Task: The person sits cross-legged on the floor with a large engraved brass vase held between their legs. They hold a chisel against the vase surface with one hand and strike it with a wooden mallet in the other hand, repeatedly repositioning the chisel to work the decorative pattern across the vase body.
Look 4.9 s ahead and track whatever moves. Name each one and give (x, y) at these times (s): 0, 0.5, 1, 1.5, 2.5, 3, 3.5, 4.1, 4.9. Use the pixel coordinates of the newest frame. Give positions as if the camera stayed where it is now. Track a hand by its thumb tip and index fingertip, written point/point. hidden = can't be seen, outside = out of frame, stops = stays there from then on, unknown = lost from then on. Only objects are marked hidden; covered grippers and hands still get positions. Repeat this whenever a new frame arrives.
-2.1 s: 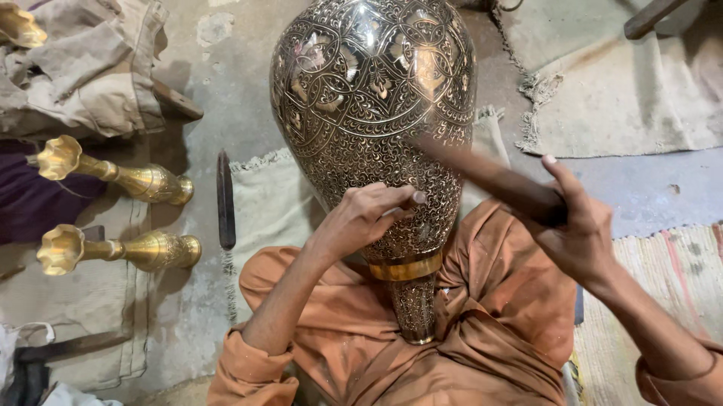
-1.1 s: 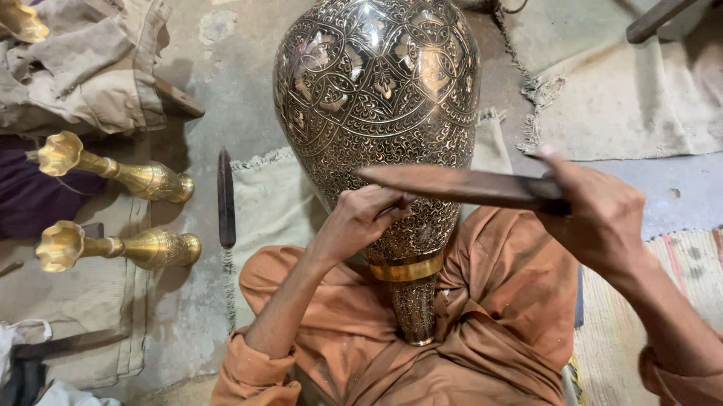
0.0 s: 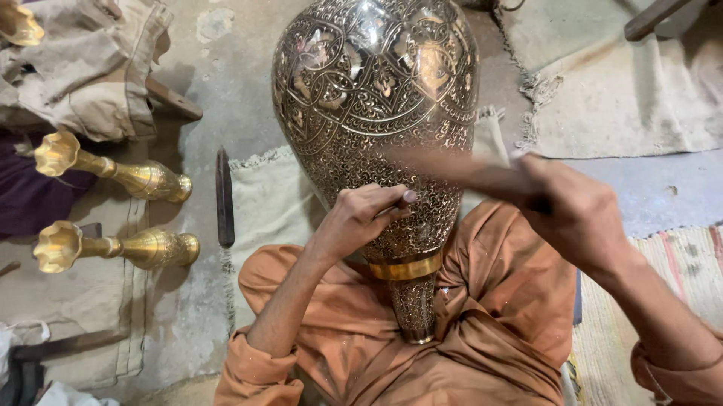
dark wooden mallet stick: (472, 175) (462, 169) (454, 185) (603, 94) (473, 172) (448, 185) (534, 177) (508, 143) (462, 192)
left hand: (403, 211)/(405, 190) (403, 208)/(407, 185) (402, 207)/(406, 192) (400, 209)/(405, 189) (403, 211)/(409, 190) (402, 208)/(409, 193) (396, 209)/(406, 188) (395, 213)/(407, 189) (404, 210)/(419, 197)
right hand: (526, 192)/(524, 155) (529, 175)/(540, 139) (528, 185)/(520, 161) (510, 184)/(529, 168) (518, 192)/(529, 146) (524, 185)/(512, 160) (504, 197)/(529, 150) (498, 195)/(524, 160) (522, 207)/(519, 177)

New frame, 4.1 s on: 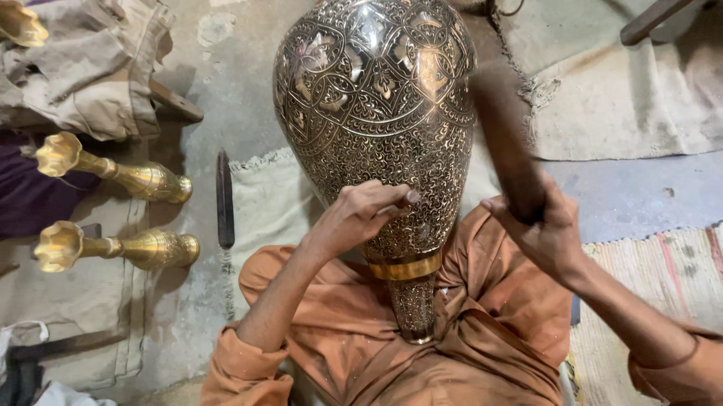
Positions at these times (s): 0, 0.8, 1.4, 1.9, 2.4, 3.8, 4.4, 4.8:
dark wooden mallet stick: (506, 144) (461, 193) (532, 189) (646, 149) (587, 185) (456, 228) (448, 226) (445, 215)
small metal chisel: (407, 201) (407, 205) (279, 230) (230, 264) (382, 242) (392, 242) stops
left hand: (395, 213)/(406, 190) (403, 211)/(418, 198) (298, 213)/(286, 205) (245, 245)/(234, 245) (403, 225)/(393, 221) (407, 229)/(405, 218) (403, 230)/(402, 228) (401, 232)/(402, 229)
right hand: (496, 196)/(522, 162) (520, 208)/(517, 179) (513, 247)/(527, 228) (597, 263)/(626, 209) (547, 280)/(551, 231) (558, 251)/(518, 224) (540, 241)/(515, 218) (523, 243)/(521, 204)

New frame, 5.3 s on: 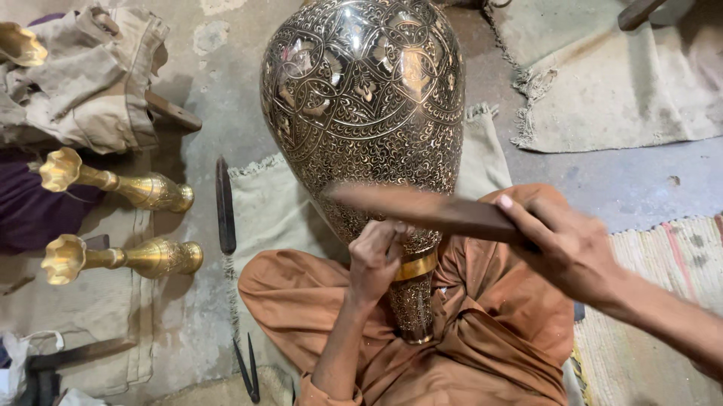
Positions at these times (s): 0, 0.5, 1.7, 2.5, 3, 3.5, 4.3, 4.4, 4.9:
dark wooden mallet stick: (438, 212) (452, 221) (443, 219) (449, 211) (456, 190) (447, 208) (491, 165) (614, 96) (448, 193)
small metal chisel: (398, 237) (396, 239) (389, 244) (390, 233) (395, 226) (395, 230) (400, 220) stops
left hand: (398, 234)/(401, 221) (396, 234)/(406, 223) (402, 224)/(397, 218) (404, 220)/(401, 210) (406, 221)/(402, 210) (406, 220)/(404, 203) stops
right hand: (516, 235)/(507, 198) (546, 237)/(512, 206) (537, 227)/(555, 194) (550, 219)/(506, 195) (536, 208)/(559, 164) (548, 224)/(512, 191) (546, 194)/(574, 149) (538, 201)/(564, 172) (531, 213)/(516, 177)

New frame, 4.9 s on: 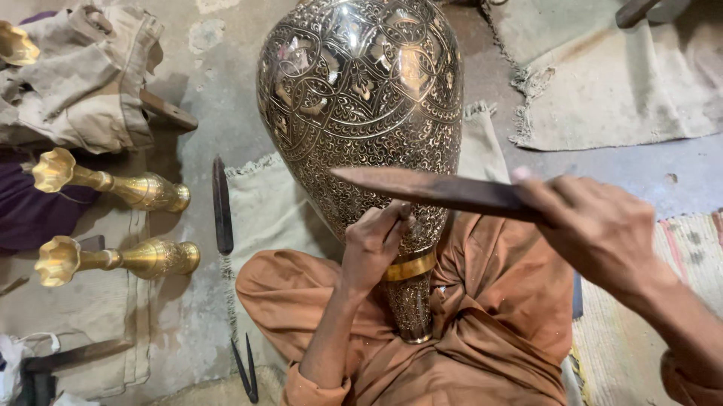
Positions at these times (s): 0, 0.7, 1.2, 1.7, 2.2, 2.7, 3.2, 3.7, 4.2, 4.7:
dark wooden mallet stick: (446, 192) (510, 163) (486, 192) (444, 191) (465, 160) (440, 204) (472, 167) (516, 172) (565, 126) (507, 164)
small metal chisel: (400, 221) (405, 214) (393, 223) (402, 219) (409, 210) (399, 226) (419, 204) (351, 219) (345, 221) (379, 191)
left hand: (407, 221)/(405, 204) (407, 220)/(411, 196) (409, 217)/(407, 201) (413, 215)/(409, 200) (411, 212)/(414, 202) (409, 210)/(416, 202) (412, 214)/(419, 191) (378, 207)/(366, 185) (372, 214)/(356, 186) (397, 199)/(388, 169)
right hand: (530, 211)/(515, 175) (529, 205)/(554, 153) (540, 228)/(565, 169) (522, 206)/(528, 160) (512, 214)/(520, 149) (512, 204)/(494, 172) (526, 213)/(533, 158) (544, 222)/(560, 175) (549, 226)/(566, 209) (553, 198)/(560, 161)

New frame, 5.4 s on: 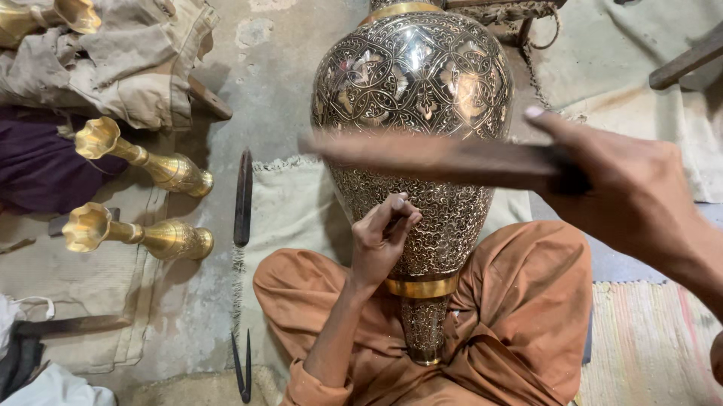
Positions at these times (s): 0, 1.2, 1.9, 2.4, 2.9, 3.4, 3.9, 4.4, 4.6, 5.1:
dark wooden mallet stick: (452, 160) (465, 183) (501, 141) (460, 175) (459, 184) (527, 143) (470, 200) (517, 193) (510, 202) (515, 188)
small metal chisel: (396, 215) (395, 221) (407, 199) (407, 200) (409, 198) (416, 201) (410, 209) (424, 206) (401, 198) (424, 201)
left hand: (418, 216)/(408, 198) (415, 215)/(411, 194) (414, 212)/(417, 183) (409, 211)/(415, 182) (403, 213)/(417, 195) (407, 211)/(423, 185) (408, 213)/(426, 185) (410, 217)/(430, 197) (413, 208)/(418, 191) (435, 215)/(435, 183)
right hand: (537, 180)/(532, 120) (556, 181)/(514, 151) (566, 161)/(580, 121) (521, 188)/(520, 142) (525, 207)/(511, 166) (512, 209)/(543, 169) (525, 213)/(528, 179) (527, 230)/(559, 187) (550, 233)/(564, 194) (558, 225)/(566, 189)

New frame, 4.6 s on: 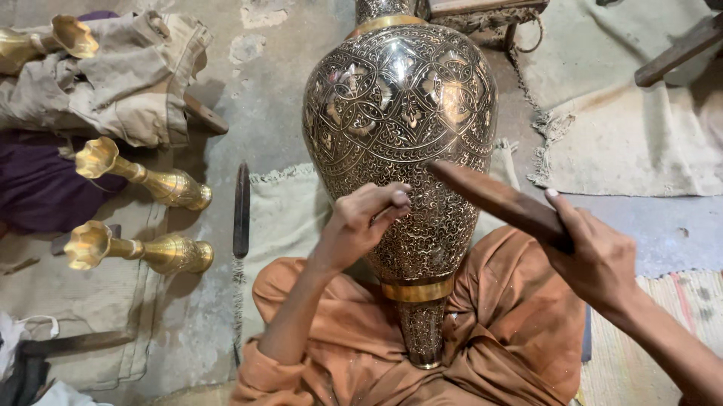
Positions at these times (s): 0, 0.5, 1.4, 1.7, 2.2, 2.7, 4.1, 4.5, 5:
dark wooden mallet stick: (503, 203) (507, 188) (496, 175) (479, 181) (548, 138) (493, 175) (503, 144) (604, 94) (473, 170)
small metal chisel: (394, 203) (416, 205) (421, 204) (420, 206) (424, 205) (418, 205) (409, 203) stops
left hand: (406, 212)/(410, 195) (428, 218)/(426, 187) (427, 216)/(427, 191) (428, 214)/(428, 192) (427, 216)/(427, 188) (425, 215)/(423, 193) (416, 215)/(416, 187) stops
right hand: (543, 232)/(554, 192) (551, 223)/(557, 188) (567, 188)/(567, 154) (555, 196)/(546, 160) (539, 202)/(560, 158) (561, 198)/(545, 163) (565, 167)/(576, 123) (535, 181)/(553, 154) (554, 182)/(542, 136)

